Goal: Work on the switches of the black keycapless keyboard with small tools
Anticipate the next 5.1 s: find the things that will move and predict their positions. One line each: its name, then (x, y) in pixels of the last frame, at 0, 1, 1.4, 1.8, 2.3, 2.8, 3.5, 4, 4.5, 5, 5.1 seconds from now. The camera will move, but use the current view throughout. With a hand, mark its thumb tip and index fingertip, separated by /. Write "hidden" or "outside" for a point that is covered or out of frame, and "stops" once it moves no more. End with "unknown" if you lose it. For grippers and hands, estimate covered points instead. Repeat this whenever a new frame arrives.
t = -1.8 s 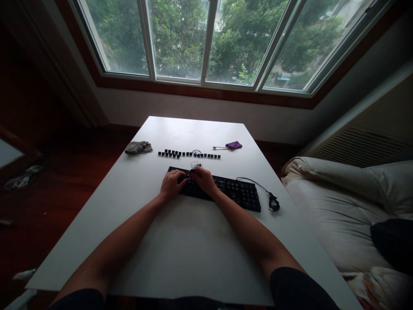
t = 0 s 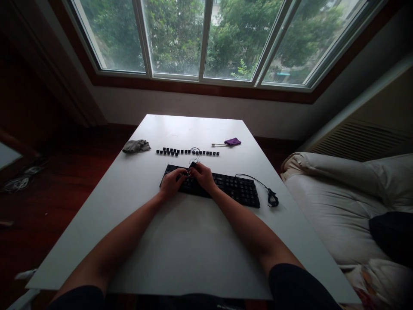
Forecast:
black keyboard: (210, 186) (210, 186) (210, 186) (210, 186) (210, 186) (210, 186) (205, 186) (205, 185) (200, 182) (200, 179) (201, 179)
wire keycap puller: (193, 165) (191, 169) (190, 168) (190, 168) (188, 162) (183, 150) (181, 149) (183, 151) (183, 147) (195, 154) (196, 153)
black keycap: (187, 174) (182, 172) (183, 169) (185, 166) (186, 162) (183, 156) stops
left hand: (185, 176)/(187, 172) (183, 173)/(182, 172) (183, 173)/(183, 169) (183, 175)/(186, 170) (186, 179)/(185, 175) (185, 179)/(184, 176) (182, 176)/(181, 178) (182, 176)/(181, 177) (177, 172)/(177, 174) (180, 171)/(180, 171) (184, 175)/(183, 171)
right hand: (191, 169)/(193, 171) (187, 173)/(188, 173) (187, 173)/(188, 172) (187, 172)/(188, 171) (187, 163)/(187, 162) (183, 155)/(184, 155) (182, 152)/(184, 152) (181, 155)/(182, 154) (181, 151)/(183, 152) (196, 155)/(192, 155) (197, 156)/(193, 155)

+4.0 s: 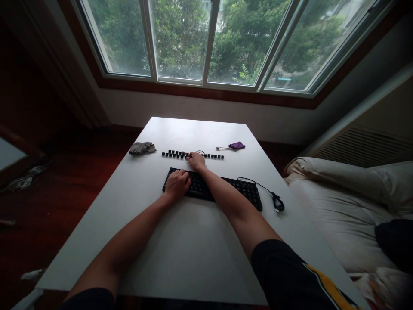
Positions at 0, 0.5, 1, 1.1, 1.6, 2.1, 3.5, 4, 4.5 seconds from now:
black keyboard: (212, 189) (207, 185) (207, 182) (208, 182) (209, 179) stops
wire keycap puller: (190, 154) (190, 150) (202, 157) (204, 156) (209, 158) (202, 158) (197, 161) (198, 157) (193, 161)
left hand: (190, 178)/(189, 180) (185, 175)/(184, 177) (188, 173)/(187, 173) (191, 178)/(191, 174) (193, 187)/(196, 172) (194, 183)/(194, 168) (194, 182)/(193, 168) (193, 182)/(192, 169) (186, 171)/(187, 167)
right hand: (187, 158)/(189, 157) (188, 154)/(190, 155) (204, 159)/(199, 158) (204, 159)/(200, 158) (209, 155)/(206, 153) (200, 159)/(199, 156) (196, 164)/(195, 161) (197, 159)/(197, 157) (191, 165)/(192, 162)

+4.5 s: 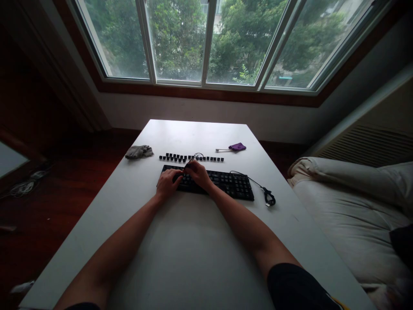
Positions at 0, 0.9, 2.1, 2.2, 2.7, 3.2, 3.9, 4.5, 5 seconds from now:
wire keycap puller: (188, 165) (186, 167) (187, 165) (189, 165) (185, 167) (191, 155) (188, 156) (196, 152) (203, 159)
black keycap: (183, 173) hidden (175, 174) (175, 174) (179, 173) (189, 162) stops
left hand: (181, 177)/(183, 172) (182, 178)/(180, 176) (178, 175)/(178, 171) (177, 175)/(178, 171) (178, 174)/(178, 171) (183, 180)/(185, 177) (182, 181)/(185, 178) (184, 183)/(186, 177) (190, 192)/(191, 176)
right hand: (186, 170)/(188, 167) (184, 173)/(185, 171) (189, 169)/(192, 167) (190, 169)/(192, 166) (182, 173)/(184, 173) (190, 161)/(192, 161) (188, 160)/(190, 160) (196, 155)/(192, 158) (203, 159)/(201, 161)

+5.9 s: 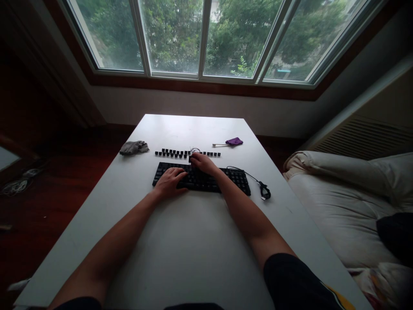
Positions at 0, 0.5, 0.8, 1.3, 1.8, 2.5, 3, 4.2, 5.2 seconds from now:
wire keycap puller: (192, 160) (191, 162) (190, 161) (192, 160) (199, 149) (187, 159) (186, 160) (184, 161) (182, 163)
black keycap: hidden hidden hidden hidden (190, 159) (179, 169) (179, 169) hidden (174, 167)
left hand: (187, 189)/(189, 174) (186, 189)/(189, 174) (186, 188)/(189, 174) (186, 189)/(188, 174) (186, 189)/(188, 173) (179, 172)/(179, 168) (179, 173)/(181, 170) (179, 171)/(180, 167) (174, 167)/(173, 166)
right hand: (191, 160)/(191, 162) (192, 168)/(190, 166) (190, 166)/(190, 164) (189, 163)/(190, 161) (196, 151)/(196, 152) (183, 164)/(185, 163) (183, 166)/(185, 163) (181, 168)/(184, 166) (183, 166)/(182, 165)

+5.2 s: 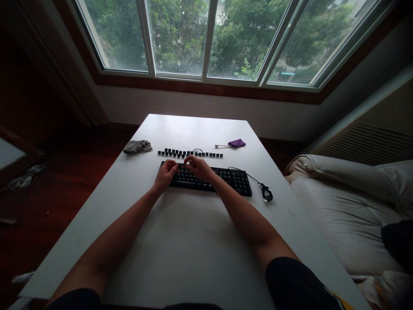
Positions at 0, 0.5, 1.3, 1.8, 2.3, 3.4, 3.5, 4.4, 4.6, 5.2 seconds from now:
wire keycap puller: (186, 163) (185, 167) (194, 155) (194, 154) (193, 154) (202, 156) (204, 156) (200, 160) (198, 161) (196, 164)
black keycap: (177, 166) (180, 167) (191, 157) stops
left hand: (178, 166)/(176, 165) (180, 167)/(178, 167) (184, 181)/(187, 175) (184, 181)/(186, 175) (184, 180)/(186, 175) (190, 188)/(190, 171) (190, 188)/(191, 171) (190, 191)/(194, 175) stops
right hand: (187, 166)/(186, 165) (182, 170)/(181, 166) (192, 158)/(192, 155) (192, 157)/(193, 152) (191, 157)/(192, 154) (203, 150)/(197, 153) (202, 151)/(198, 155) (199, 153)/(200, 159) (196, 157)/(197, 161) (196, 168)/(194, 168)

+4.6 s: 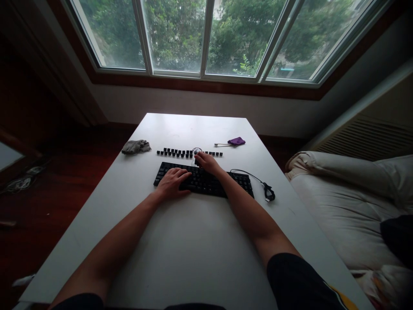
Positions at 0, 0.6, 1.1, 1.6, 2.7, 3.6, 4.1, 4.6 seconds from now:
wire keycap puller: (197, 160) (195, 163) (196, 162) (206, 146) (188, 163) (190, 163) (191, 164) (190, 167)
black keycap: hidden hidden hidden (195, 165) (183, 170) (184, 170) (186, 170) (188, 172)
left hand: (189, 191)/(193, 174) (189, 191)/(193, 174) (189, 190)/(192, 173) (187, 192)/(191, 174) (182, 174)/(183, 173) (183, 178)/(184, 171) (183, 178)/(186, 170) (184, 180)/(189, 176)
right hand: (195, 156)/(196, 161) (195, 168)/(193, 168) (196, 164)/(194, 164) (201, 148)/(199, 148) (186, 167)/(185, 166) (187, 167)/(187, 166) stops

